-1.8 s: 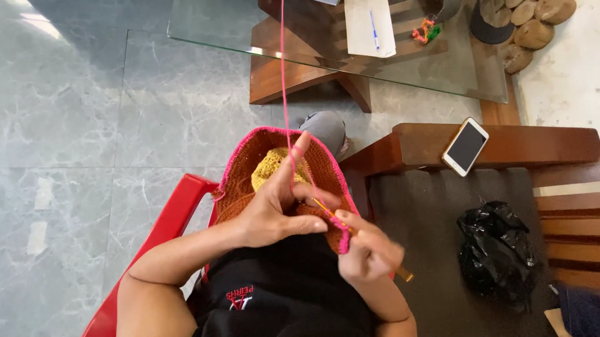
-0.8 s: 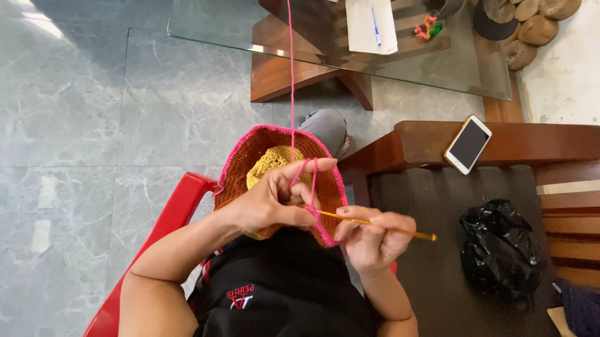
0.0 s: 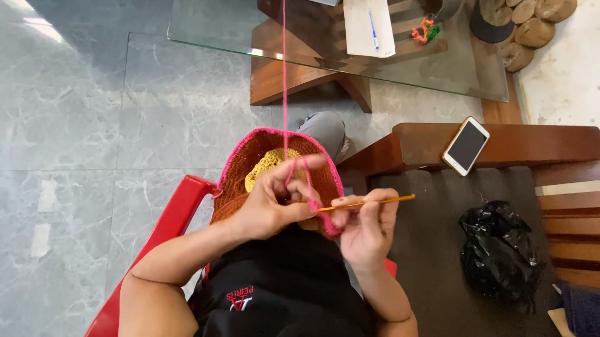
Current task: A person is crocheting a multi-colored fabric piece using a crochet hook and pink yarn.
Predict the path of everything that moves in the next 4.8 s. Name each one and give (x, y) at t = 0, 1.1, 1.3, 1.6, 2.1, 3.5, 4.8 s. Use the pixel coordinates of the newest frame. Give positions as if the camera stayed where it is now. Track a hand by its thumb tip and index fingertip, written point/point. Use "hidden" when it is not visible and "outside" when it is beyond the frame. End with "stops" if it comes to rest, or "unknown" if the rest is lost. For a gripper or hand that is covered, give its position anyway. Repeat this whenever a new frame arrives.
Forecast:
orange crochet hook: (366, 203) (359, 201) (363, 200) (368, 207) (330, 225) (337, 234) (337, 222)
left hand: (320, 216)/(324, 158) (317, 220)/(330, 171) (315, 219)/(330, 173) (313, 219)/(325, 175) (319, 207)/(321, 162) (313, 204)/(316, 161) (311, 198)/(313, 152)
right hand: (369, 204)/(370, 205) (365, 200)/(370, 200) (373, 198)/(375, 196) (374, 204)/(377, 208) (327, 220)/(333, 225) (339, 233)/(344, 239) (341, 222)/(344, 227)

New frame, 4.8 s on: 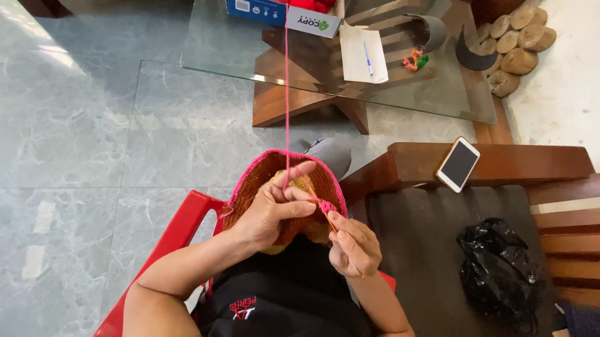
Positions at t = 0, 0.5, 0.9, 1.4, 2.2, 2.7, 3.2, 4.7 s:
orange crochet hook: (336, 230) (336, 239) (341, 245) (359, 244) (348, 215) (356, 206) (360, 208) (361, 238)
pink yarn strand: (287, 112) (280, 114) (282, 110) (281, 109) (287, 111) (284, 110) (283, 111) (273, 110)
left hand: (311, 208)/(313, 167) (317, 211)/(298, 162) (309, 208)/(310, 163) (310, 202)/(309, 169) (322, 220)/(303, 152) (313, 212)/(315, 163) (315, 217)/(314, 162) (310, 199)/(309, 169)
right hand: (339, 231)/(342, 235) (330, 230)/(335, 234) (344, 240)/(346, 247) (358, 245)/(363, 244) (343, 215)/(346, 215) (364, 209)/(364, 207) (366, 208)/(368, 208) (361, 240)/(361, 237)

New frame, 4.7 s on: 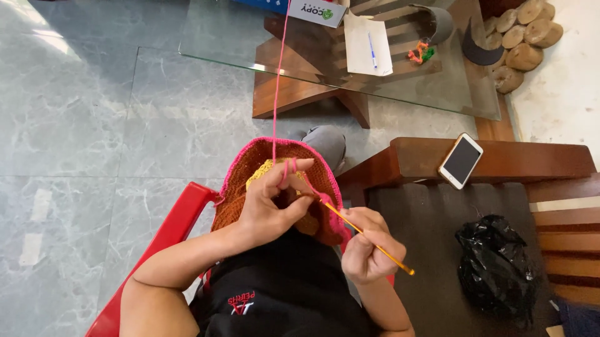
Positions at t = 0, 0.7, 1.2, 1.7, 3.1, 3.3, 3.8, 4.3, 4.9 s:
orange crochet hook: (364, 235) (368, 206) (368, 228) (332, 227) (344, 234) (330, 221) (373, 227) (357, 204) (351, 237)
pink yarn strand: (276, 103) (288, 105) (283, 103) (289, 104) (286, 106) (285, 108) (278, 106) (282, 105) (288, 105)
left hand: (312, 195)/(311, 164) (317, 215)/(322, 165) (318, 205)/(315, 164) (318, 210)/(314, 160) (329, 222)/(324, 167) (325, 221)/(318, 165) (311, 207)/(316, 192) (314, 211)/(316, 194) (325, 216)/(307, 146)
right hand: (364, 237)/(363, 234) (378, 206)/(373, 206) (367, 224)/(370, 226) (327, 233)/(327, 232) (335, 227)/(337, 229) (324, 224)/(323, 228) (378, 231)/(377, 225) (361, 203)/(361, 205) (350, 231)/(353, 231)

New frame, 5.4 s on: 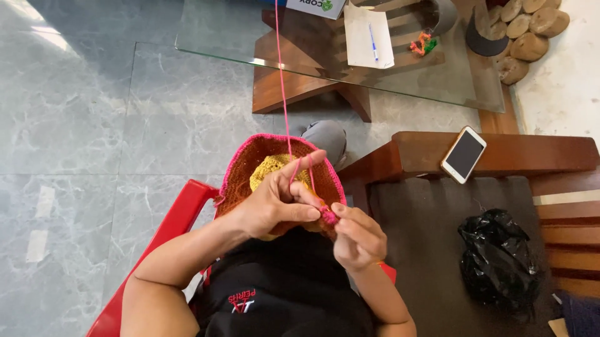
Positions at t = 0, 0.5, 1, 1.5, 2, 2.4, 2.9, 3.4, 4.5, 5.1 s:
orange crochet hook: (347, 230) (366, 220) (347, 230) (378, 222) (368, 204) (375, 207) (347, 211) (371, 213) (333, 229) (370, 240)
pink yarn strand: (284, 98) (285, 98) (285, 99) (285, 100) (282, 100) (286, 100) (276, 98) (280, 100) (267, 99) (269, 100)
left hand: (320, 221)/(321, 152) (321, 221)/(324, 159) (315, 222)/(328, 174) (312, 217)/(324, 186) (316, 193)/(322, 187) (315, 227)/(319, 139) (325, 222)/(320, 141) (317, 219)/(324, 151) (318, 203)/(313, 148) (312, 201)/(318, 169)
right hand: (337, 221)/(337, 227) (367, 222)/(369, 223) (345, 229)/(347, 232) (388, 222)/(385, 221) (375, 201)/(377, 205) (377, 202)/(380, 205) (341, 216)/(348, 225) (377, 211)/(381, 214) (328, 228)/(336, 228) (369, 246)/(379, 243)

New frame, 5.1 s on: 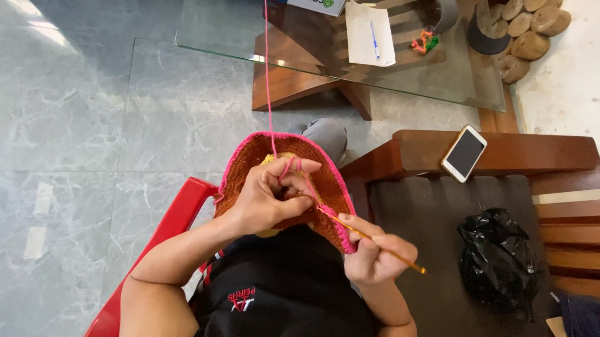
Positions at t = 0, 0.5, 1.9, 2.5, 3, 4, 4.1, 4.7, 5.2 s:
orange crochet hook: (370, 239) (331, 219) (367, 209) (332, 219) (363, 224) (366, 213) (354, 211) (343, 208) (356, 203)
pink yarn strand: (269, 98) (274, 99) (284, 99) stops
left hand: (312, 199)/(318, 167) (331, 216)/(321, 154) (288, 204)/(319, 144) (322, 219)/(309, 142) (320, 214)/(324, 156) (316, 215)/(326, 173) (324, 221)/(327, 165) (322, 215)/(325, 154) (325, 221)/(332, 160)
right hand: (370, 245)/(380, 241) (325, 222)/(331, 227) (375, 206)/(379, 207) (331, 223)/(335, 227) (365, 228)/(376, 224) (371, 213)/(372, 213) (358, 209)/(363, 214) (336, 205)/(346, 214) (354, 204)/(362, 208)

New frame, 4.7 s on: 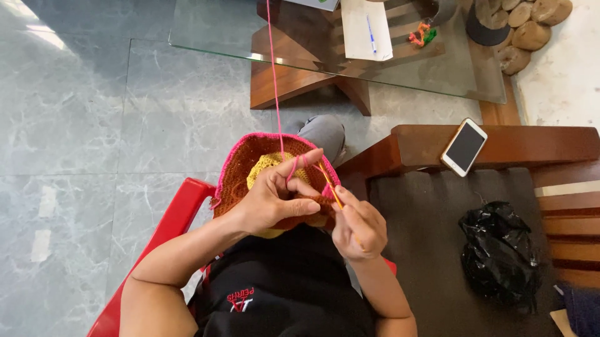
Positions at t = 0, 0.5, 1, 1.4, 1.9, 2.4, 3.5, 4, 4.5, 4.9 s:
orange crochet hook: (341, 207) (354, 202) (361, 201) (361, 203) (360, 204) (357, 206) (369, 206) (353, 210) (364, 199) (370, 207)
left hand: (319, 214)/(321, 153) (322, 221)/(329, 159) (313, 220)/(328, 182) (316, 222)/(326, 164) (324, 220)/(318, 153) (325, 216)/(310, 145) (303, 221)/(329, 172) (321, 225)/(317, 151) (316, 211)/(327, 167) (315, 209)/(323, 167)
right hand: (334, 204)/(344, 213) (352, 203)/(359, 207) (368, 198)/(371, 197) (362, 199)/(374, 204) (358, 206)/(363, 209) (358, 209)/(365, 208) (375, 209)/(380, 205) (348, 210)/(355, 211) (375, 199)/(372, 199) (374, 204)/(376, 207)

